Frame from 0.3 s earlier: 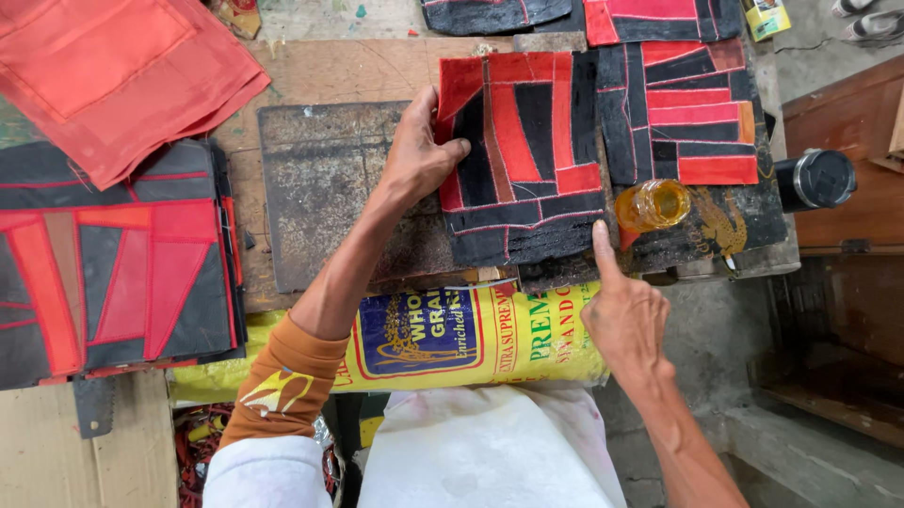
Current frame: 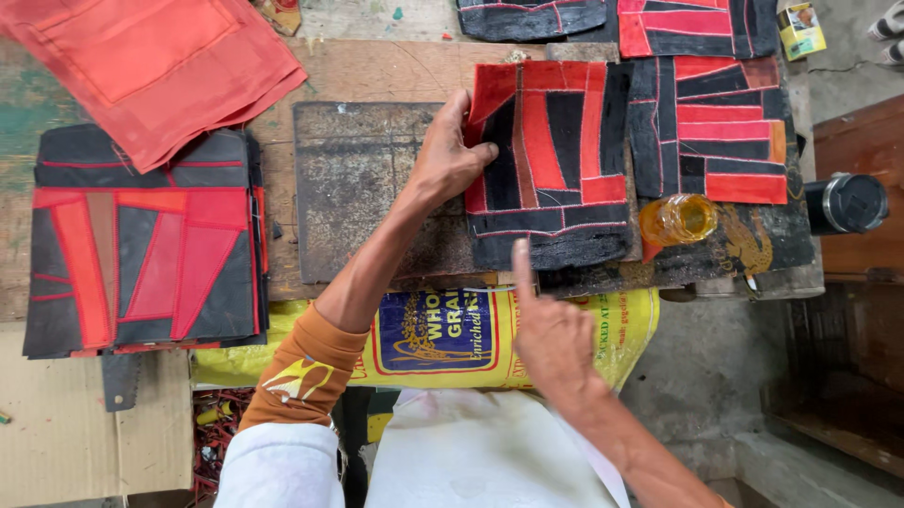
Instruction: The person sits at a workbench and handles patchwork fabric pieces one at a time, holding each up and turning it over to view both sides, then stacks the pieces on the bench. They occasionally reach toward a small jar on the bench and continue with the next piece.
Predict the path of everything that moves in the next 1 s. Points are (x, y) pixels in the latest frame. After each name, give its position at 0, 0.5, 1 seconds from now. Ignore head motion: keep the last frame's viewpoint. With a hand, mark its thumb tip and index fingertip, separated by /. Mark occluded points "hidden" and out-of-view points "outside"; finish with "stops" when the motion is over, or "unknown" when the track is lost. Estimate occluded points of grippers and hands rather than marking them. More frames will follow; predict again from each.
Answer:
right hand: (543, 321)/(538, 243) (500, 335)/(492, 252) (604, 319)/(563, 251)

